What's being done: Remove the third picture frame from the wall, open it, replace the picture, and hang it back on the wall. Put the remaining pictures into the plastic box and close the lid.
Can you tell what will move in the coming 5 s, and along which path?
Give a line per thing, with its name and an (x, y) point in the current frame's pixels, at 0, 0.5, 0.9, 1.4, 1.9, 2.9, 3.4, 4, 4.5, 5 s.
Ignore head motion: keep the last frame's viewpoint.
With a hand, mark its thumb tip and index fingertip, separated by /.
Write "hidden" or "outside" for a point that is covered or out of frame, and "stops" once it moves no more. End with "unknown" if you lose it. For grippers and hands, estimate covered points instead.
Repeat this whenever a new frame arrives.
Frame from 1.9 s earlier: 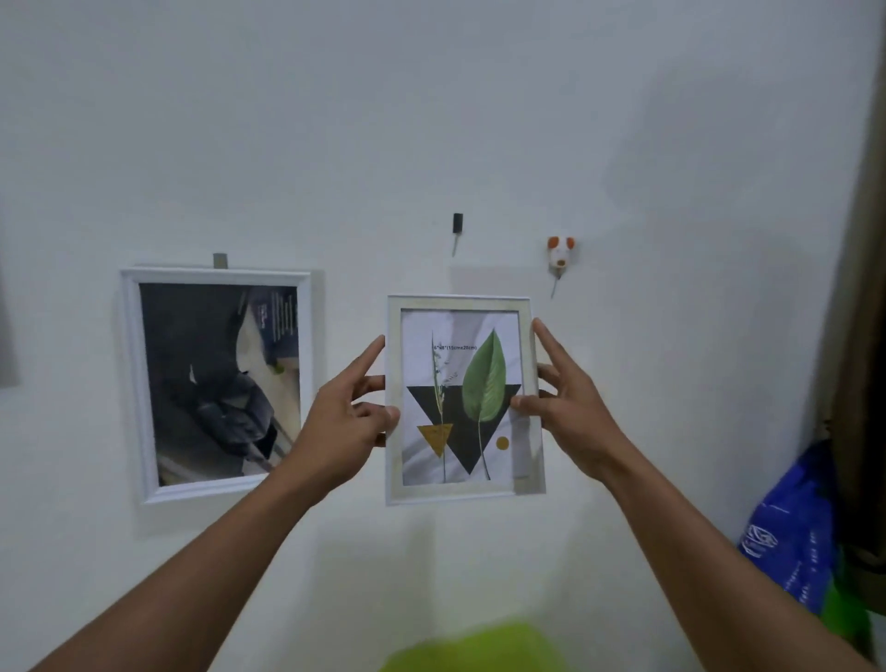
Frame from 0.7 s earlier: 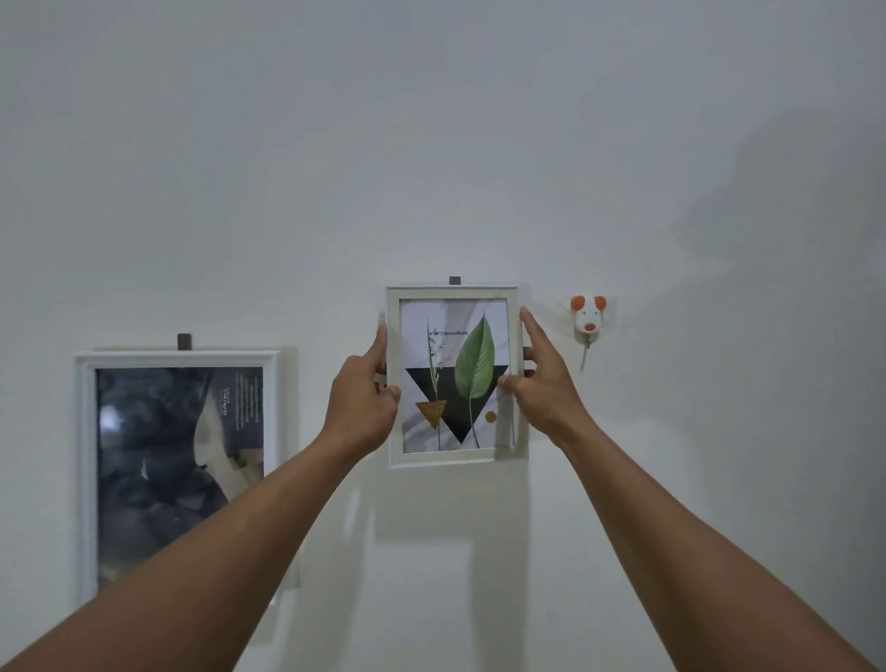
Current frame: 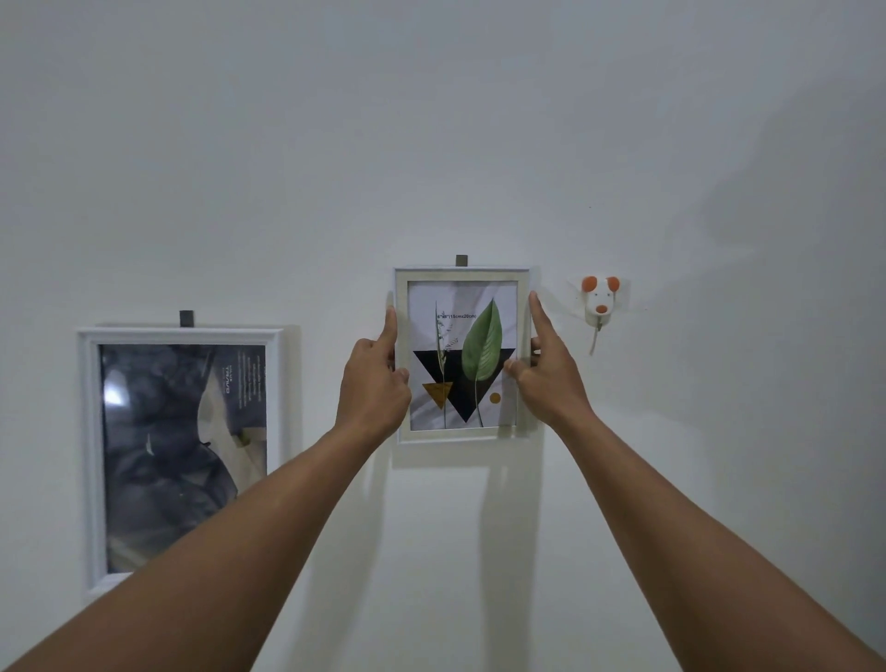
left hand: (398, 366)/(388, 302) (400, 368)/(385, 301) (411, 377)/(385, 305) (415, 375)/(380, 302) (415, 424)/(379, 374) outside outside outside outside outside
right hand: (511, 356)/(535, 289) (502, 368)/(535, 305) (505, 370)/(533, 312) (503, 368)/(537, 309) (541, 417)/(563, 367) outside outside outside outside outside

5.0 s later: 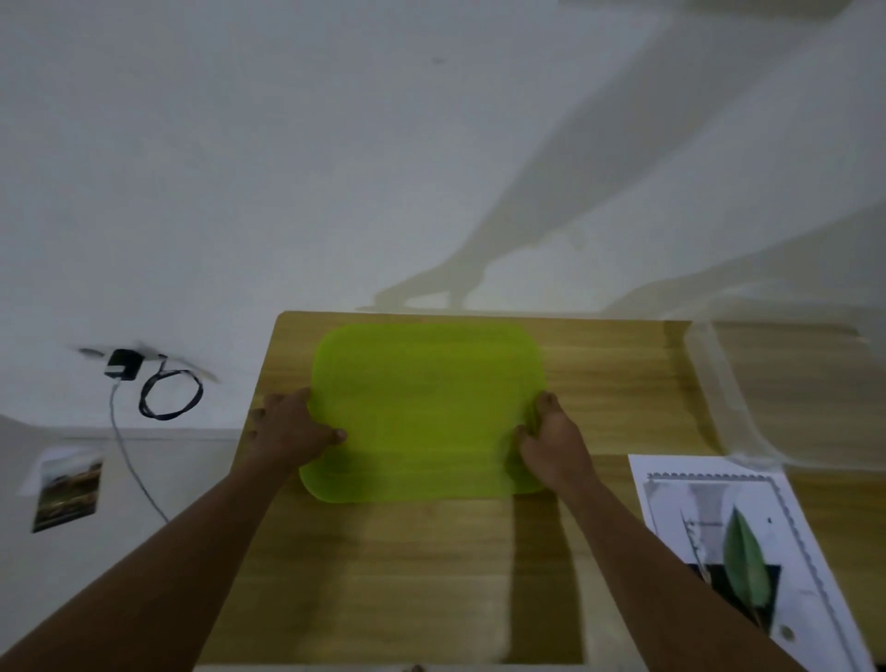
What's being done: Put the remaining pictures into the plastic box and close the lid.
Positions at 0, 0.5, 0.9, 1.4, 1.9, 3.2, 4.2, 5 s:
stack of paper pictures with leaf print: (743, 575) (743, 575) (743, 575) (744, 607) (747, 615) (754, 627) (754, 624) (746, 620)
left hand: (349, 434)/(316, 397) (525, 485)/(493, 430) (700, 595)/(655, 539) (726, 630)/(667, 560) (718, 612)/(650, 552) (711, 597)/(663, 536) (720, 590)/(647, 530) (702, 582)/(636, 526)
right hand: (522, 430)/(540, 401) (654, 466)/(667, 415) (795, 584)/(810, 526) (806, 623)/(811, 578) (814, 617)/(815, 554) (820, 601)/(840, 519) (817, 616)/(830, 535) (800, 596)/(853, 530)

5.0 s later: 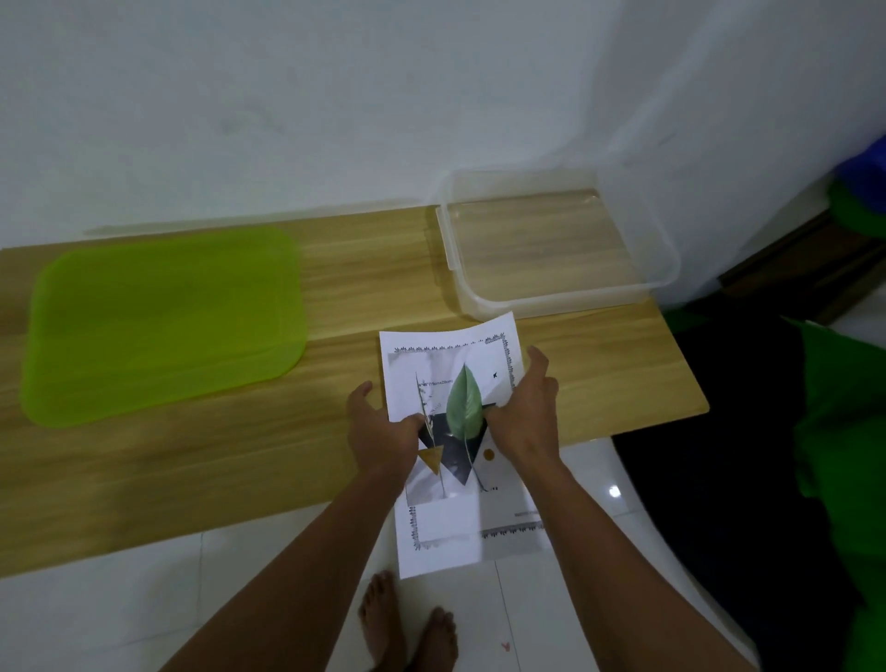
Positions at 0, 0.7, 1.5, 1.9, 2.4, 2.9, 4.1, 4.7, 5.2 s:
green plastic lid: (166, 323) (166, 323) (166, 323) (166, 323) (166, 323) (166, 323) (166, 323) (166, 323) (185, 324)
stack of paper pictures with leaf print: (464, 441) (471, 457) (489, 455) (577, 414) (660, 281) (596, 207) (549, 255) (542, 256) (542, 256)
left hand: (420, 418)/(372, 387) (430, 424)/(390, 383) (430, 429)/(437, 348) (480, 342)/(457, 309) (482, 282)/(455, 241) (463, 280)/(442, 242) (458, 259)/(449, 224) (317, 267)/(286, 244) (73, 361)/(25, 329)
right hand: (490, 409)/(529, 349) (509, 429)/(549, 356) (539, 420)/(586, 347) (635, 374)/(676, 282) (683, 223)/(675, 135) (564, 177)/(507, 141) (541, 259)/(521, 223) (404, 230)/(393, 192) (259, 316)/(284, 279)

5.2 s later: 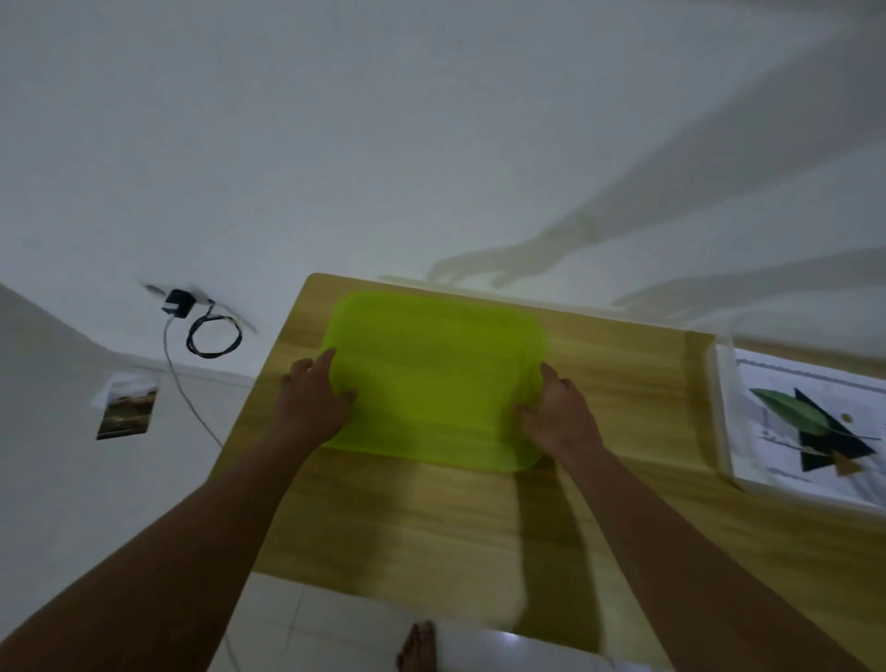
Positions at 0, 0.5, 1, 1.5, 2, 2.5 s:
green plastic lid: (431, 380) (431, 392) (599, 399) (852, 440) (858, 427) (863, 424)
left hand: (354, 393)/(328, 352) (339, 408)/(326, 347) (503, 413)/(482, 319) (813, 451)/(753, 354) (841, 449)/(756, 384) (838, 432)/(733, 360)
right hand: (516, 406)/(541, 372) (523, 443)/(538, 398) (751, 485)/(780, 413) outside outside outside

